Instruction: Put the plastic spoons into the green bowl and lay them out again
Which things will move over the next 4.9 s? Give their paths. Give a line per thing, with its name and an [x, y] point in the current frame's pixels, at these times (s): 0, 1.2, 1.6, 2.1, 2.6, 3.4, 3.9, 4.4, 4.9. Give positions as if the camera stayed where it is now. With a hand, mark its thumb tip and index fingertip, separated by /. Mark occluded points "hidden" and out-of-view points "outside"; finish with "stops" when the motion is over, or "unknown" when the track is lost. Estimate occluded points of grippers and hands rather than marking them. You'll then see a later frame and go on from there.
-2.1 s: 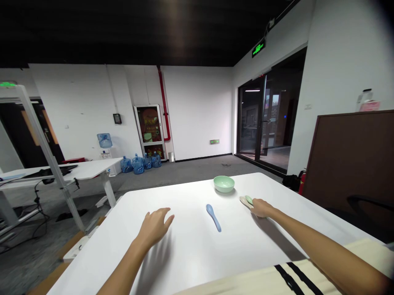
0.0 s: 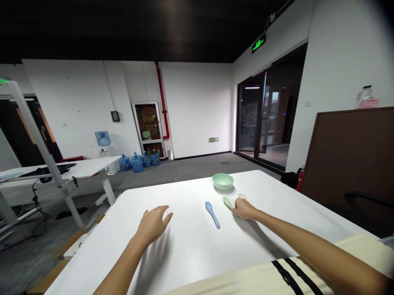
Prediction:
beige plastic spoon: [243, 197] [243, 197] [243, 197] [243, 197] [243, 197] [244, 201] [239, 188] [226, 176] [222, 180]
right hand: [234, 211]/[240, 215] [233, 185]/[239, 188] [239, 195]/[240, 185] [240, 197]/[241, 187] [241, 195]/[243, 188] [248, 207]/[251, 204] [245, 193]/[247, 195] [228, 179]/[231, 181] [224, 182]/[227, 181]

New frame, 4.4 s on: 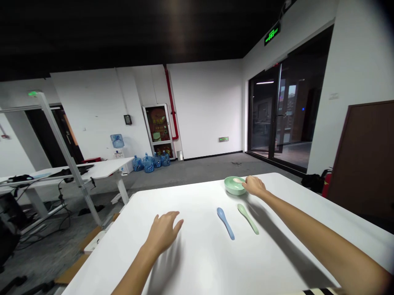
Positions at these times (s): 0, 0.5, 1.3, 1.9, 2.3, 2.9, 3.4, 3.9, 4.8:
right hand: [243, 184]/[246, 186] [238, 186]/[241, 186] [241, 182]/[245, 183] [257, 201]/[259, 191] [257, 205]/[259, 194] [258, 206]/[259, 195] [258, 206]/[259, 196] [256, 202]/[258, 196] [238, 186]/[242, 187]

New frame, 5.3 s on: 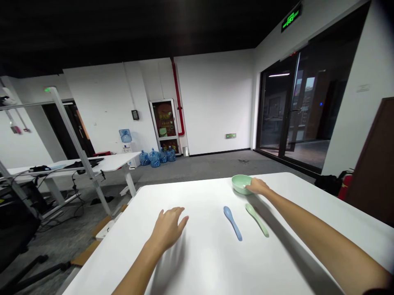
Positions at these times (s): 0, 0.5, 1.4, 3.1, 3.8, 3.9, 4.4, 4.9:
beige plastic spoon: [246, 187] [247, 187] [248, 182] [251, 240] [260, 262] stops
blue plastic spoon: [233, 222] [233, 222] [233, 222] [233, 222] [233, 222] [233, 222] [232, 221] [244, 199]
right hand: [246, 187]/[251, 185] [247, 187]/[251, 188] [248, 184]/[253, 190] [243, 227]/[248, 232] unknown

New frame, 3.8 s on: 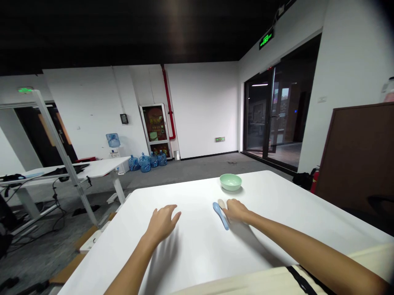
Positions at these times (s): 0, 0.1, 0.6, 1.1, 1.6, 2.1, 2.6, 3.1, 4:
blue plastic spoon: [221, 215] [221, 215] [220, 213] [229, 193] [253, 196] [259, 203] [261, 202] stops

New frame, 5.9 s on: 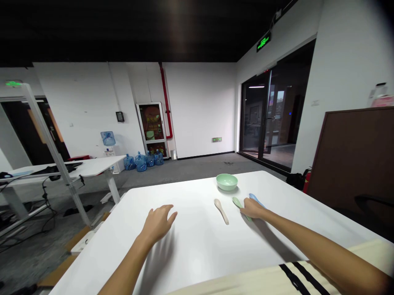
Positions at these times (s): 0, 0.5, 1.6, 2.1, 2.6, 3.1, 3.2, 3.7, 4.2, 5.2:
beige plastic spoon: [222, 211] [222, 211] [222, 211] [222, 211] [222, 211] [218, 209] [218, 204] [227, 181] [228, 184] [230, 185]
right hand: [242, 210]/[247, 212] [240, 192]/[246, 195] [249, 201]/[250, 190] [246, 198]/[249, 193] unknown

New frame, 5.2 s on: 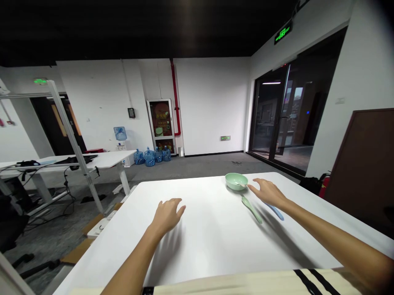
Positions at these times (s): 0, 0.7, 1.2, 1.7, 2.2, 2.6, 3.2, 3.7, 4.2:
beige plastic spoon: [240, 184] [240, 184] [240, 184] [240, 184] [240, 184] [237, 183] [239, 176] [243, 192] [244, 205]
right hand: [249, 185]/[252, 180] [254, 202]/[255, 195] [254, 202]/[256, 194] [248, 191]/[251, 188] [239, 181]/[244, 186] [238, 183]/[242, 183] [240, 178]/[244, 181] [248, 196]/[252, 202] [248, 215]/[252, 217]

